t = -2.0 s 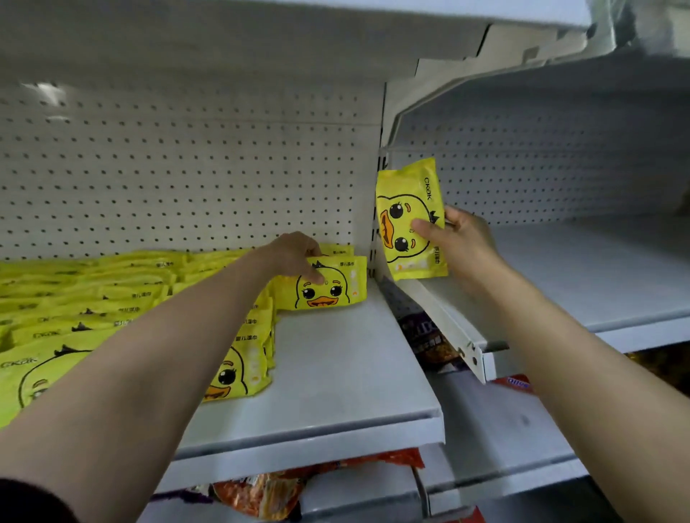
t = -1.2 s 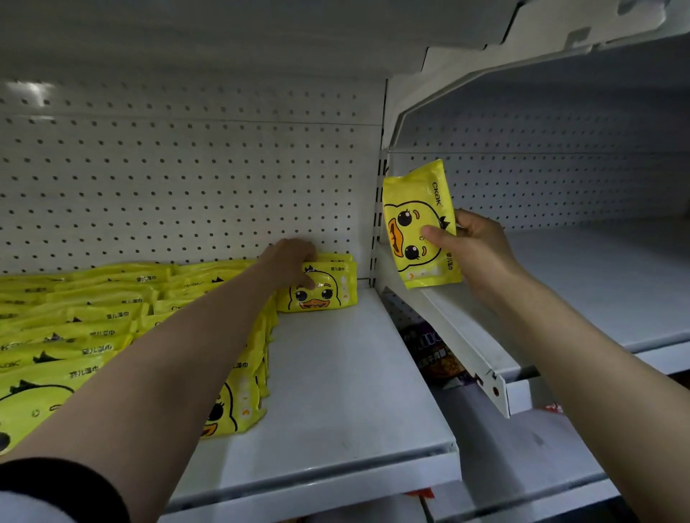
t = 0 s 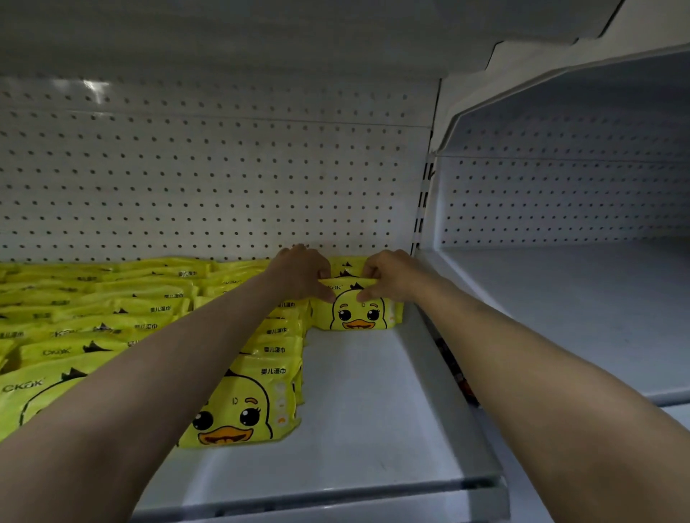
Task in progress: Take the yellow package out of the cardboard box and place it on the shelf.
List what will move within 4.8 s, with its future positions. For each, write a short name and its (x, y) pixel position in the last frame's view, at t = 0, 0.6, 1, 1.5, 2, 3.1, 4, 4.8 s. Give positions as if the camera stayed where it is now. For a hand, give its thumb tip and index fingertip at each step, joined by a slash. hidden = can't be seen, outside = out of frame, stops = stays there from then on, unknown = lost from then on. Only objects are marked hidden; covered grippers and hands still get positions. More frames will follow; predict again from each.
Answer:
left hand: (340, 299)/(327, 282) (331, 289)/(321, 263) (280, 318)/(264, 271) outside unknown
right hand: (356, 300)/(364, 280) (359, 291)/(368, 267) (350, 299)/(355, 268) outside unknown

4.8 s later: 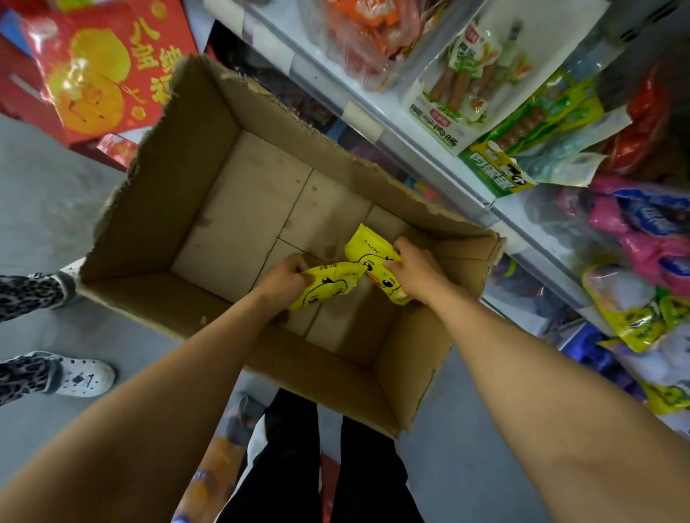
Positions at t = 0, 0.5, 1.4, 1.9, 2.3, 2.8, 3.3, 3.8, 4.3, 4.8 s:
yellow duck wipes pack: (327, 283) (354, 300) outside hidden hidden hidden hidden hidden hidden hidden
yellow duck wipes pack: (381, 263) (433, 275) hidden hidden hidden hidden hidden hidden hidden hidden
left hand: (308, 277)/(305, 277) (354, 305)/(350, 284) unknown
right hand: (385, 261)/(392, 254) (423, 279)/(449, 257) unknown

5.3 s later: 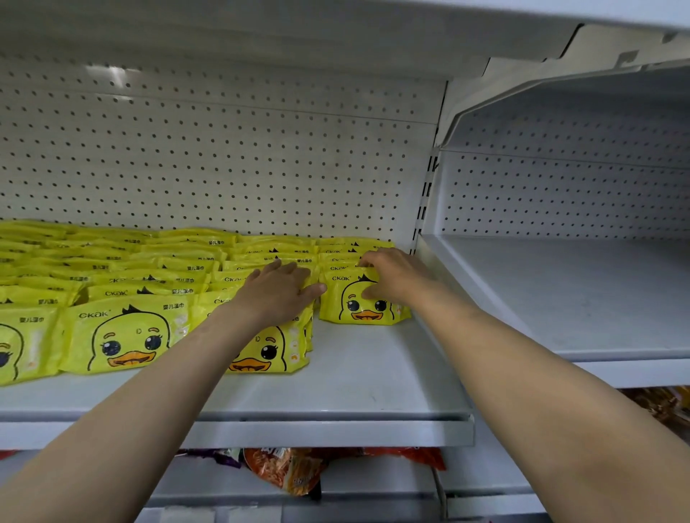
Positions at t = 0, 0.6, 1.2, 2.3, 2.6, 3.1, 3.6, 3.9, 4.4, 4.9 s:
yellow duck wipes pack: (364, 297) (362, 301) (371, 342) hidden hidden hidden hidden hidden hidden hidden
left hand: (321, 285)/(308, 270) (322, 283)/(303, 266) (115, 386)/(103, 321) outside outside outside outside outside outside outside
right hand: (362, 295)/(360, 262) (362, 284)/(367, 253) (212, 369)/(232, 308) outside outside outside outside outside outside outside

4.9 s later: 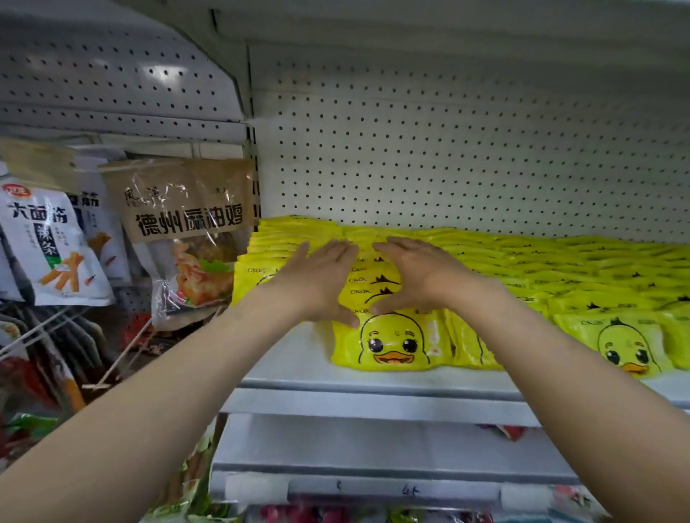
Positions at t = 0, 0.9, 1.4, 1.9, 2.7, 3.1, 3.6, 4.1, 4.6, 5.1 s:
row of yellow duck packs: (390, 326) (387, 289) (385, 277) (393, 289) stops
row of yellow duck packs: (480, 334) (480, 334) (480, 334) (480, 334) (499, 315) (477, 289) (479, 289) (484, 295) stops
row of yellow duck packs: (617, 334) (617, 334) (617, 334) (617, 334) (617, 334) (617, 334) (617, 334) (617, 334) (611, 335) (580, 313)
left hand: (358, 324)/(355, 240) (372, 325)/(377, 241) (371, 311)/(375, 233) (426, 313)/(414, 231) (487, 355)/(483, 259) (466, 321)/(464, 238) (464, 322)/(465, 240) (561, 319)/(530, 236) (610, 380)/(578, 281) (574, 352)/(561, 258)
right hand: (370, 314)/(373, 238) (386, 324)/(401, 244) (382, 309)/(399, 237) (449, 301)/(464, 226) (508, 352)/(494, 259) (480, 319)/(477, 240) (481, 321)/(479, 240) (576, 314)/(570, 234) (633, 375)/(596, 280) (592, 347)/(576, 259)

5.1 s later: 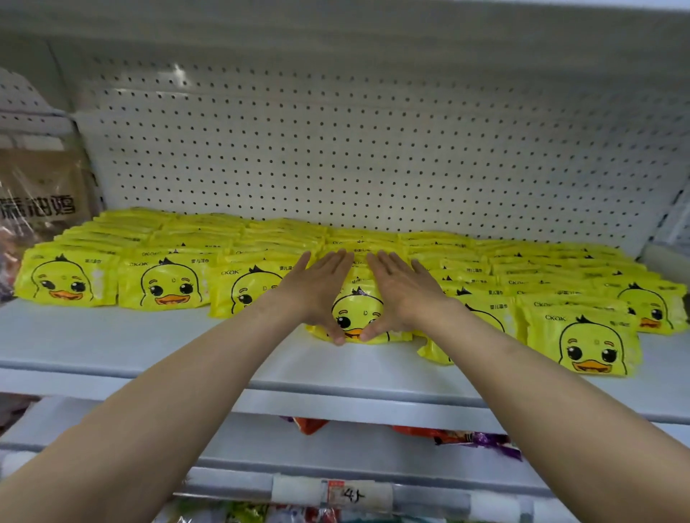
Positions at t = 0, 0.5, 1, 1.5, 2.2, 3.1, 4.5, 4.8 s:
row of yellow duck packs: (358, 304) (356, 289) (357, 289) (358, 290) (360, 289) (330, 293) stops
row of yellow duck packs: (477, 319) (477, 319) (477, 319) (477, 319) (477, 319) (454, 300) (446, 295) (446, 295)
left hand: (342, 343)/(350, 249) (340, 323)/(351, 237) (340, 322)/(351, 235) (339, 324)/(349, 237) (337, 325)/(345, 235) (442, 335)/(443, 249) (591, 362)/(557, 265) (573, 379)/(569, 282)
right hand: (359, 339)/(370, 250) (356, 319)/(370, 239) (355, 319)/(369, 240) (356, 321)/(369, 239) (358, 321)/(373, 242) (458, 338)/(461, 253) (553, 291)/(547, 255) (589, 366)/(568, 280)

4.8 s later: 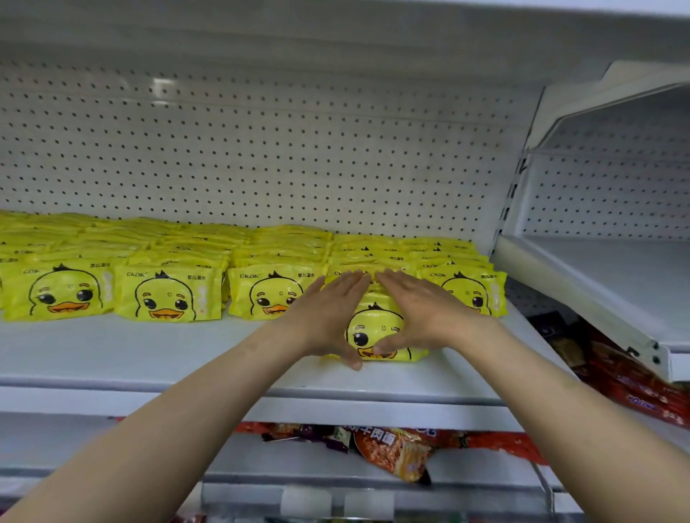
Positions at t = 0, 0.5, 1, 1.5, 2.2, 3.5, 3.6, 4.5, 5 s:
yellow duck wipes pack: (470, 293) (470, 293) (470, 293) (470, 293) (466, 296) (455, 278) (457, 277) (480, 272) (480, 272)
row of yellow duck packs: (375, 322) (375, 317) (371, 296) (373, 289) (354, 292) stops
left hand: (362, 365)/(370, 271) (365, 353)/(363, 266) (363, 326)/(361, 251) (364, 317)/(361, 247) (453, 312)/(438, 245) (436, 298)/(429, 242) (435, 298)/(429, 242) (391, 307)/(372, 239) (359, 321)/(359, 249)
right hand: (374, 351)/(376, 269) (375, 349)/(376, 265) (371, 322)/(377, 251) (373, 314)/(378, 247) (466, 309)/(465, 250) (453, 297)/(455, 244) (453, 297)/(455, 245) (403, 280)/(407, 232) (375, 323)/(374, 252)

